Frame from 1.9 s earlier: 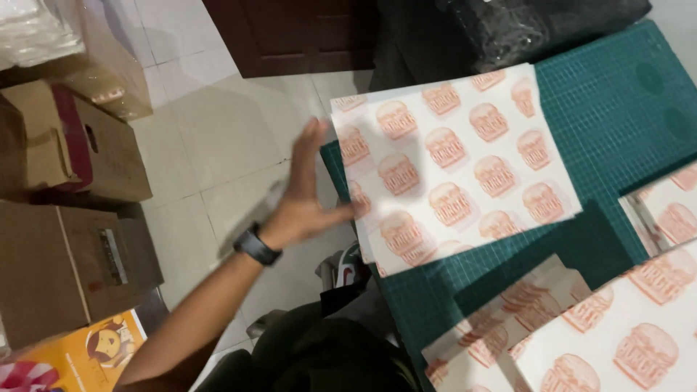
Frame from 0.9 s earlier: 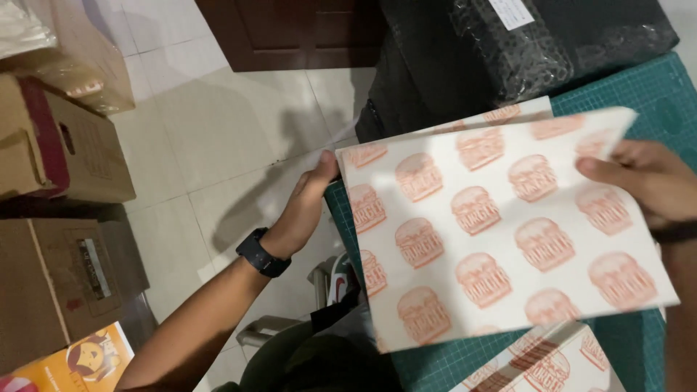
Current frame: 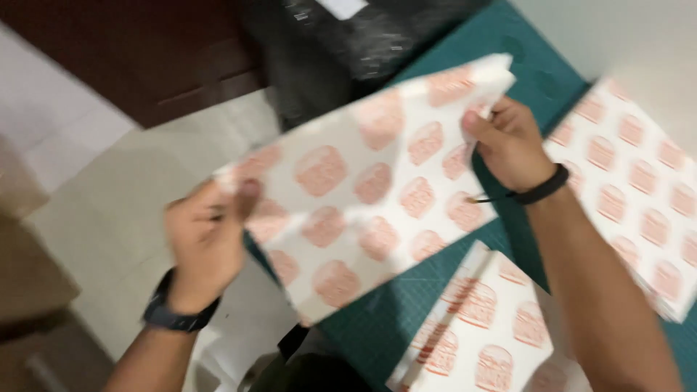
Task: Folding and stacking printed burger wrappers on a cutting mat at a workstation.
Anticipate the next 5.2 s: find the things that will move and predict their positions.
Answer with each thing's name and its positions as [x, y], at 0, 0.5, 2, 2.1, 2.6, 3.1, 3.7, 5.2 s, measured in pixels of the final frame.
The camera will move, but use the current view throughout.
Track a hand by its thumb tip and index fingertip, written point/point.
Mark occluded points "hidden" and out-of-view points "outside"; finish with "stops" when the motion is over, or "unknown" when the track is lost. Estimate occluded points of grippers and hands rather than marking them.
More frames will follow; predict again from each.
bundle of printed burger wrappers: [365, 191] [467, 133] [437, 147] [431, 159] [433, 152] [513, 145] [694, 333] [685, 195]
left hand: [248, 186]/[246, 201] [318, 154]/[291, 110] [300, 139]/[297, 127] [294, 142]/[299, 144] [319, 156]/[302, 100] [344, 119]/[322, 89] [658, 221]/[647, 215] [579, 203]/[590, 137]
right hand: [464, 119]/[458, 109] [590, 153]/[593, 147] [550, 180]/[564, 172] [547, 187]/[558, 166] [548, 194]/[557, 179] [639, 203]/[662, 189] outside outside

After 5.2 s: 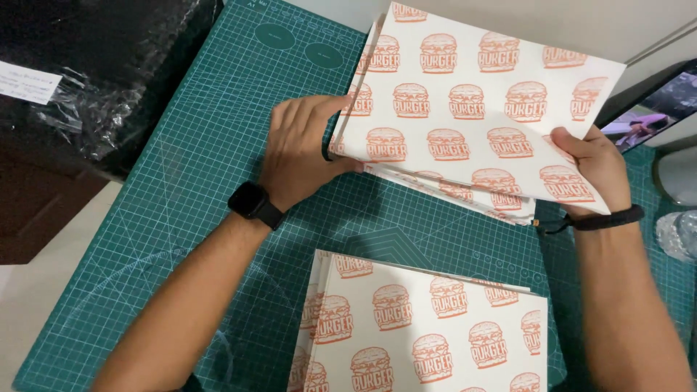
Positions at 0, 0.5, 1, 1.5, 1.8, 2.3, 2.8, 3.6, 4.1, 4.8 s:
bundle of printed burger wrappers: [474, 107] [459, 113] [458, 113] [459, 114] [458, 113] [454, 115] [448, 119] [455, 118] stops
left hand: [372, 168]/[348, 100] [370, 169]/[347, 110] [371, 179]/[350, 124] [369, 170]/[352, 125] [371, 168]/[352, 133] [369, 168]/[354, 137] [360, 169]/[348, 136] [363, 166]/[351, 136] [365, 167]/[352, 129] [359, 168]/[347, 120]
right hand: [554, 136]/[554, 117] [537, 137]/[538, 122] [536, 136]/[539, 127] [536, 135]/[540, 128] [537, 135]/[540, 127] [536, 133]/[536, 123] [552, 132]/[558, 118] [501, 238]/[534, 151] [502, 227]/[538, 149] [502, 223]/[546, 147]

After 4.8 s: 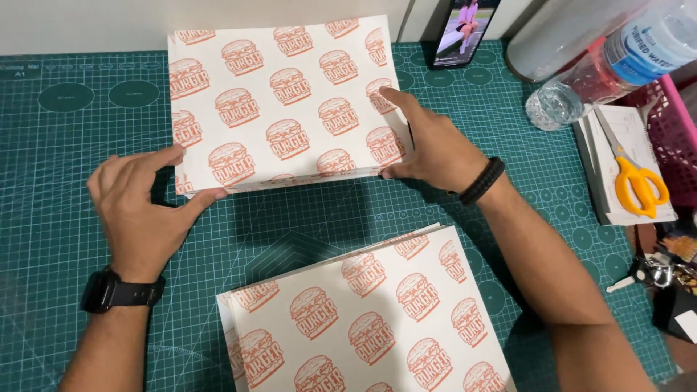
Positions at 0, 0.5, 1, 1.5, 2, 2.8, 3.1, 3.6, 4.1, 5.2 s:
stack of printed burger wrappers: [365, 324] [365, 324] [365, 324] [365, 324] [365, 324] [365, 324] [365, 324] [365, 324] [365, 324] [378, 335]
left hand: [224, 194]/[180, 154] [227, 193]/[183, 158] [228, 193]/[185, 157] [227, 193]/[183, 157] [225, 194]/[183, 158] [225, 193]/[181, 155] [228, 203]/[172, 141] [233, 210]/[161, 138] [428, 286]/[428, 268] [419, 252]/[415, 260]
right hand: [385, 179]/[386, 90] [386, 179]/[383, 92] [388, 181]/[382, 92] [425, 180]/[398, 99] [419, 178]/[389, 103] [409, 176]/[388, 105] [440, 171]/[429, 92] [501, 188]/[502, 140] [456, 252]/[451, 233] [463, 254]/[458, 248]

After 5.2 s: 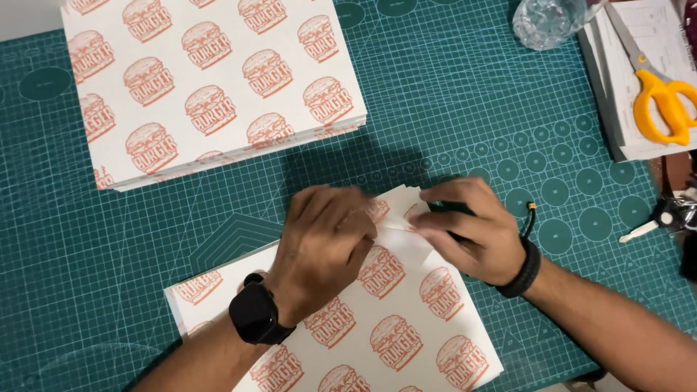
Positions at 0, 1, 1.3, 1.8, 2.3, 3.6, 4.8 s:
left hand: [373, 226]/[368, 235] [371, 230]/[385, 237] [376, 227]/[386, 238] [374, 230]/[383, 239] [369, 228]/[380, 240] stops
right hand: [421, 224]/[416, 217] [432, 221]/[426, 214] [419, 212]/[418, 204] [421, 210]/[421, 203] [419, 209]/[417, 204] [424, 205]/[419, 195] [418, 214]/[417, 203]

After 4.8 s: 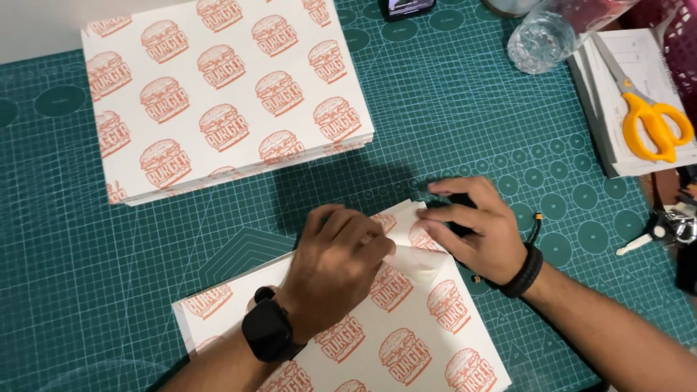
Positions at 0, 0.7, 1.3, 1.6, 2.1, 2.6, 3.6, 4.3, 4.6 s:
right hand: [424, 226]/[422, 216] [422, 225]/[422, 214] [423, 224]/[424, 215] [441, 213]/[433, 207] [442, 216]/[432, 212] [437, 217]/[430, 210] [441, 224]/[437, 225] [428, 219]/[424, 213] [437, 226]/[433, 226]

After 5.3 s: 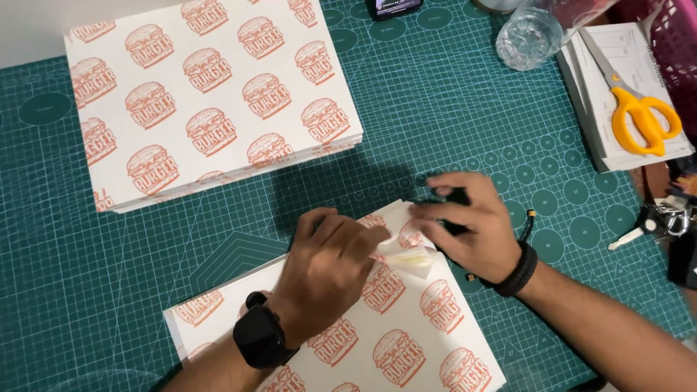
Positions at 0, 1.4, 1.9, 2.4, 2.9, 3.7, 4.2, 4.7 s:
right hand: [421, 218]/[417, 210] [422, 230]/[420, 226] [414, 228]/[414, 222] [412, 225]/[412, 218] [411, 224]/[412, 216] [422, 232]/[423, 227] [414, 233]/[417, 225] [412, 229]/[412, 218]

